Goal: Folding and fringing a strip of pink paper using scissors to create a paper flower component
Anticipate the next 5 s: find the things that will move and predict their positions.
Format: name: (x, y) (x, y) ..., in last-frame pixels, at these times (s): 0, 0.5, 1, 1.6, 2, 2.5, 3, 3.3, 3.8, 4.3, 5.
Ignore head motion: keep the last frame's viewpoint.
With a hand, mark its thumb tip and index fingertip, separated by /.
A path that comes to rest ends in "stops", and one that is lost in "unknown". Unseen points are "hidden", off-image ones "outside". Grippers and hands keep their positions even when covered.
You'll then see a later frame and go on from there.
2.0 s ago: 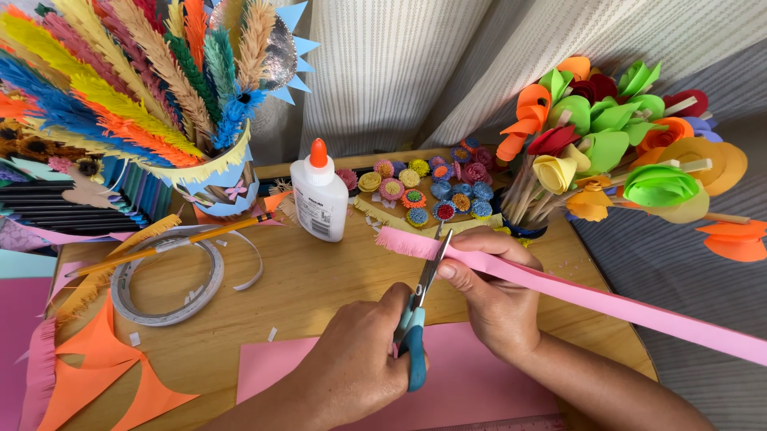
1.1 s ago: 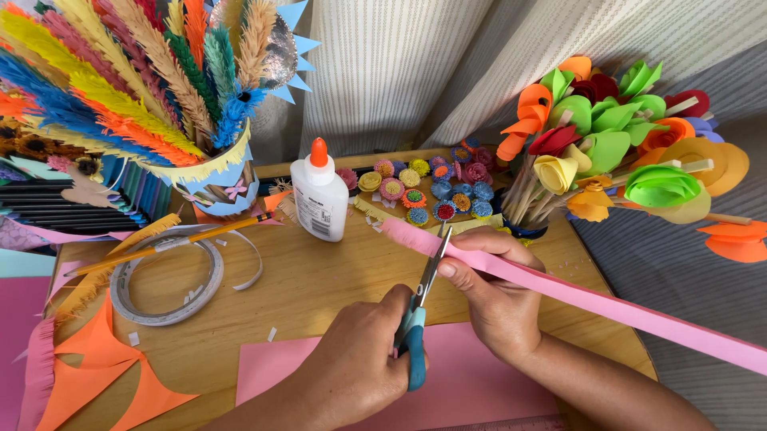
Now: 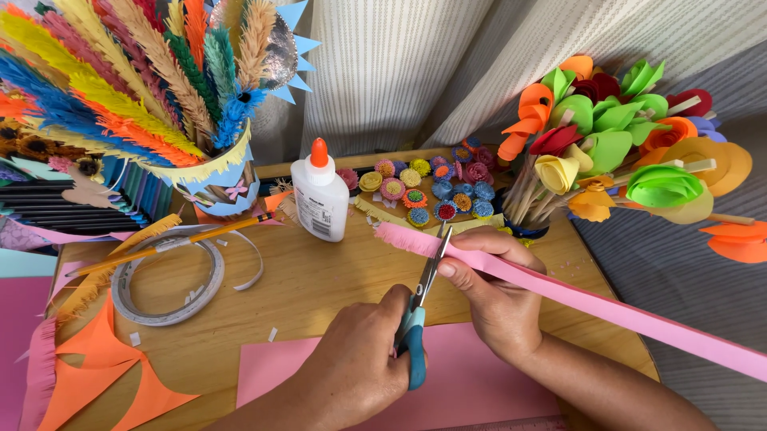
teal-handled scissors: (416, 306) (416, 304) (417, 304) (416, 307) (417, 306) (416, 308) (414, 306) (413, 304) (379, 267) (381, 264) (429, 324)
long folded pink paper strip: (563, 293) (562, 295) (562, 299) (561, 300) (561, 303) (561, 301) (562, 299) (602, 266) (556, 308) (550, 335) (589, 304)
left hand: (407, 351)/(405, 331) (404, 349)/(405, 328) (404, 347)/(404, 326) (413, 355)/(408, 331) (412, 354)/(408, 329) (420, 360)/(410, 333) (407, 351)/(406, 328) (429, 354)/(430, 304) (389, 297)/(419, 273) (386, 294)/(422, 271) (445, 374)/(436, 329)
right hand: (442, 266)/(456, 248) (442, 265)/(456, 247) (444, 267)/(460, 248) (442, 270)/(458, 252) (443, 271)/(459, 252) (443, 272)/(458, 252) (439, 269)/(453, 249) (516, 217)/(502, 210) (461, 294)/(440, 283) (433, 312)/(426, 300) (483, 252)/(493, 238)

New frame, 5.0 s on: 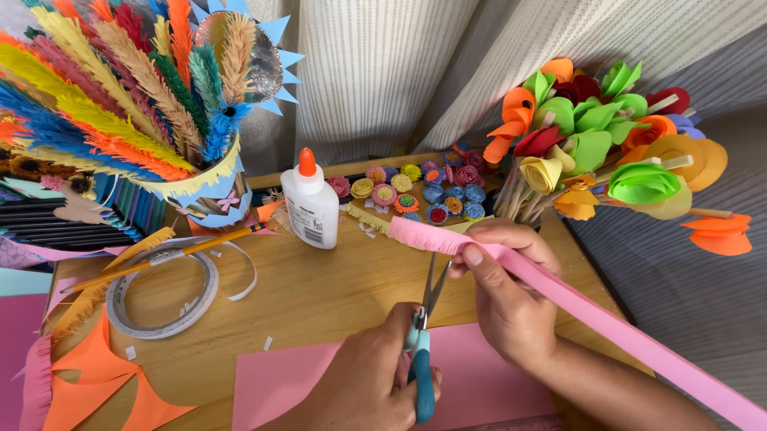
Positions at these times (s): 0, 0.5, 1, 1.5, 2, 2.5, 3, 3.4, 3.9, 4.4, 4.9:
teal-handled scissors: (421, 328) (413, 312) stops
long folded pink paper strip: (573, 303) (549, 313) (546, 305) stops
left hand: (438, 378)/(428, 333) (415, 357)/(413, 319) (412, 360)/(407, 324) (415, 359)/(407, 330) (416, 366)/(409, 337) (410, 361)/(403, 335) (406, 358)/(400, 336) (403, 361)/(400, 334) (406, 361)/(401, 337) (405, 361)/(401, 342) (399, 360)/(399, 338)
right hand: (469, 254)/(478, 241) (442, 274)/(450, 259) stops

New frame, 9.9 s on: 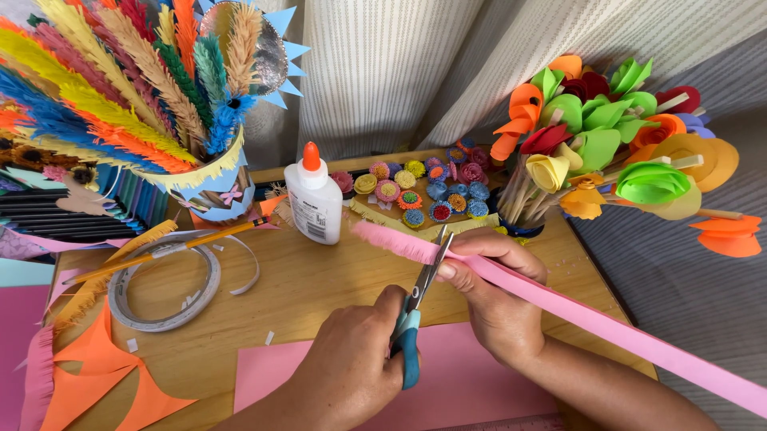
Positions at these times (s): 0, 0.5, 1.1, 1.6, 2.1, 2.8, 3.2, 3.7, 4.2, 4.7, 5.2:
left hand: (399, 349)/(400, 326) (402, 351)/(400, 329) (401, 351)/(398, 330) (401, 352)/(399, 331) (402, 353)/(400, 330) (410, 354)/(405, 332) (413, 360)/(407, 335) (409, 357)/(404, 331) (405, 352)/(403, 326) stops

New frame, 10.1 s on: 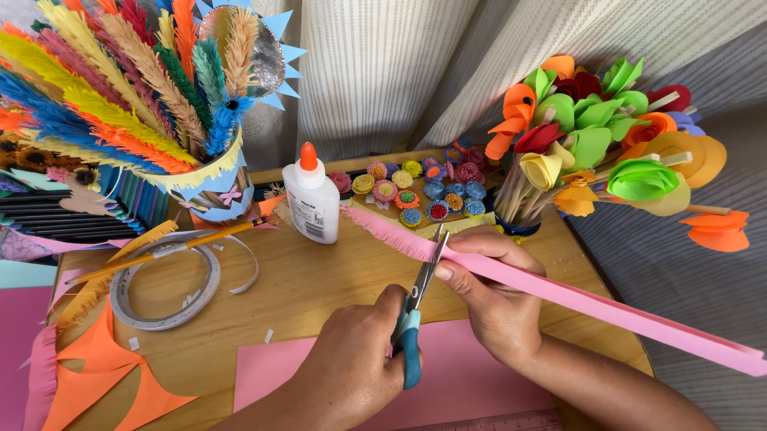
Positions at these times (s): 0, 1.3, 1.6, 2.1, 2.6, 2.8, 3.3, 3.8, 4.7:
teal-handled scissors: (410, 306) (414, 310) (412, 306) (376, 351) (368, 363) stops
long folded pink paper strip: (543, 287) (540, 287) (542, 274) (515, 241) (510, 250) (504, 254) (514, 262) (506, 302) (492, 302)
left hand: (404, 350)/(404, 324) (418, 360)/(409, 333) (405, 348)/(401, 327) (325, 368)/(343, 337) (329, 366)/(346, 347) (325, 313)/(336, 318) (344, 270)/(348, 259) (378, 302)/(373, 266) (373, 313)/(374, 317)
right hand: (438, 270)/(452, 248) (438, 275)/(453, 255) (444, 265)/(454, 246) (454, 242)/(454, 228) (448, 259)/(447, 240) (444, 270)/(442, 255) (439, 267)/(438, 248) (417, 291)/(413, 278) (421, 305)/(402, 296)

